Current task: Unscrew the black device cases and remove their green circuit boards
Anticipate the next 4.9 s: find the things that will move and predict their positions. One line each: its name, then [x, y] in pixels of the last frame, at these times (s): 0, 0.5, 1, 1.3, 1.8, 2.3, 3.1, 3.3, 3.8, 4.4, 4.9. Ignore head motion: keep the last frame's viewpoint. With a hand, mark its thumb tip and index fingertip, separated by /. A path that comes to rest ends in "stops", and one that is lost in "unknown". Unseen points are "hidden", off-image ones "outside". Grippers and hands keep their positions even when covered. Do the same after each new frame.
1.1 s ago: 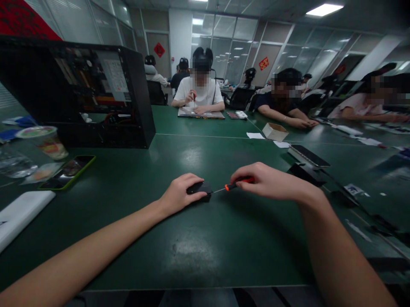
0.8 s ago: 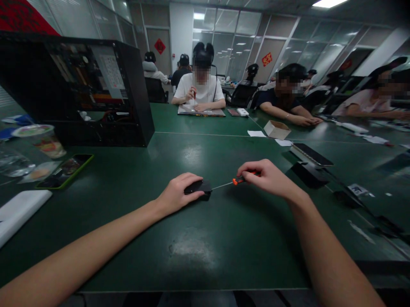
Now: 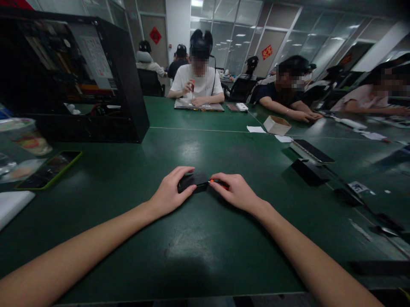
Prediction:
orange and black screwdriver: [213, 181] [206, 184] [203, 189] [209, 188] [206, 190] [206, 187] [208, 182] [211, 181] [209, 182] [206, 184] [206, 184]
black case with green circuit board: [195, 187] [193, 181] [193, 184] [194, 183] [194, 183] [193, 183] [191, 189] [191, 189] [191, 189] [192, 198] [187, 207]
flat black case cover: [193, 180] [190, 173] [190, 177] [191, 176] [191, 176] [190, 174] [189, 172] [188, 173] [186, 171] [188, 169] [188, 186]
left hand: [195, 186]/[196, 170] [193, 181]/[189, 166] [194, 185]/[193, 167] [193, 184]/[193, 168] [194, 184]/[194, 171] [193, 182]/[193, 170] [185, 168]/[186, 179] [185, 167]/[187, 176] [181, 162]/[183, 169] [185, 169]/[184, 167] [183, 177]/[185, 176]
right hand: [211, 184]/[208, 182] [205, 189]/[203, 174] [203, 195]/[201, 172] [210, 193]/[206, 188] [205, 195]/[201, 189] [206, 194]/[201, 186] [209, 187]/[206, 180] [212, 186]/[209, 180] [213, 184]/[207, 175] [198, 209]/[194, 185] [187, 226]/[183, 199]

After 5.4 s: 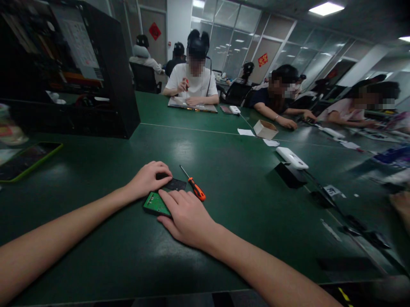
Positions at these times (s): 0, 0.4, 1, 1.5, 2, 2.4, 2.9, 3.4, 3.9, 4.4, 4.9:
black case with green circuit board: [159, 206] [216, 182] [311, 206] [315, 214] [313, 216] [306, 217] stops
flat black case cover: [174, 184] [175, 187] [175, 192] [175, 201] [173, 202] [174, 203] [173, 205] [173, 204] [239, 193] [301, 183] [308, 200]
left hand: [172, 178]/[172, 179] [173, 179]/[174, 181] [177, 188]/[180, 186] [179, 196]/[173, 196] [179, 197]/[173, 197] [180, 198]/[173, 198] [180, 199]/[173, 199] [183, 203]/[181, 202] [182, 212]/[186, 213] stops
right hand: [159, 221]/[159, 193] [216, 192]/[216, 169] [306, 205]/[317, 197] [310, 206]/[344, 199] [311, 211]/[347, 205] [314, 226]/[354, 224] [323, 264]/[317, 245] [317, 246]/[331, 232] [179, 209]/[171, 193] [305, 187]/[309, 181] [306, 194]/[311, 191]

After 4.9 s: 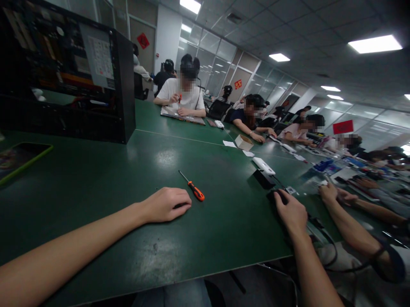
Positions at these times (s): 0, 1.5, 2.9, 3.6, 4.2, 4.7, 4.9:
right hand: [276, 193]/[279, 191] [279, 193]/[270, 191] unknown

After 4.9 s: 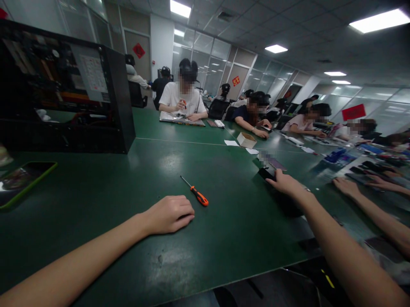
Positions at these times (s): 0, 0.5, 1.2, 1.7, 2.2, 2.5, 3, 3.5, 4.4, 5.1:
orange and black screwdriver: [195, 192] [195, 192] [195, 192] [195, 192] [195, 192] [195, 192] [195, 192] [201, 179] [190, 168] [190, 168]
black device case: [266, 176] [202, 169] [184, 191] [180, 188] [178, 186] [180, 186] [182, 189] [183, 189] [181, 192] [180, 194]
left hand: [193, 218]/[192, 220] [183, 189]/[180, 170] [178, 182]/[178, 176] [176, 174]/[170, 176] [180, 179]/[175, 173] [181, 184]/[177, 179] [184, 192]/[182, 184] [188, 191]/[185, 183] [184, 197]/[185, 186] [184, 197]/[186, 187]
right hand: [267, 178]/[273, 176] [207, 178]/[212, 177] [184, 204]/[183, 189] [184, 203]/[181, 186] [188, 196]/[181, 185] [192, 191]/[182, 183] [194, 191]/[186, 181] [203, 182]/[201, 178] [188, 162]/[184, 163] [192, 161]/[183, 163]

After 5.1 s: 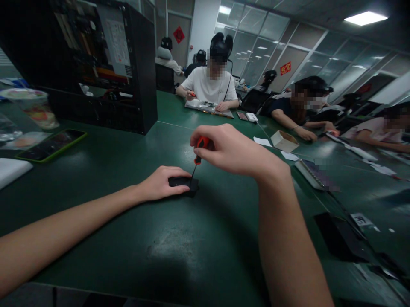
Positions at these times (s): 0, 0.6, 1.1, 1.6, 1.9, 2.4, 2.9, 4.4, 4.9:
orange and black screwdriver: [198, 159] [198, 158] [197, 159] [197, 155] [199, 155] [188, 166] stops
right hand: [202, 150]/[192, 150] [192, 146]/[193, 147] [197, 154]/[186, 151] [189, 156]/[183, 151] [199, 153]/[184, 148] [188, 161]/[174, 158] [189, 161]/[175, 158] [180, 165]/[171, 160] [180, 169]/[178, 167]

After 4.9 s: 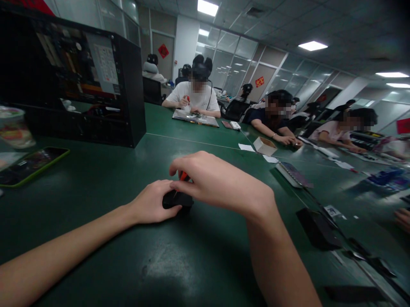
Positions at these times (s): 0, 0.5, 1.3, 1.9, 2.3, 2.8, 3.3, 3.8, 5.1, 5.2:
orange and black screwdriver: [182, 181] [207, 191] [203, 185] [201, 188] [207, 184] [201, 188] [197, 184] [196, 188] [191, 187] [189, 189]
black device case: [177, 200] [177, 203] [178, 204] [178, 204] [178, 204] [179, 204] [179, 200] [178, 198] [175, 183] [175, 183]
left hand: [180, 207]/[184, 194] [183, 210]/[185, 199] [184, 210]/[186, 198] [185, 210]/[187, 197] [186, 212]/[188, 198] [186, 213]/[188, 197] [185, 206]/[187, 193] [184, 204]/[187, 187] [177, 188]/[175, 177] [177, 188]/[175, 177]
right hand: [174, 184]/[172, 181] [214, 194]/[215, 199] [204, 188]/[208, 187] [194, 182]/[205, 185] [198, 177]/[212, 184] [190, 178]/[208, 183] [191, 173]/[199, 187] [198, 174]/[200, 189] [189, 189]/[192, 190] [187, 190]/[190, 191]

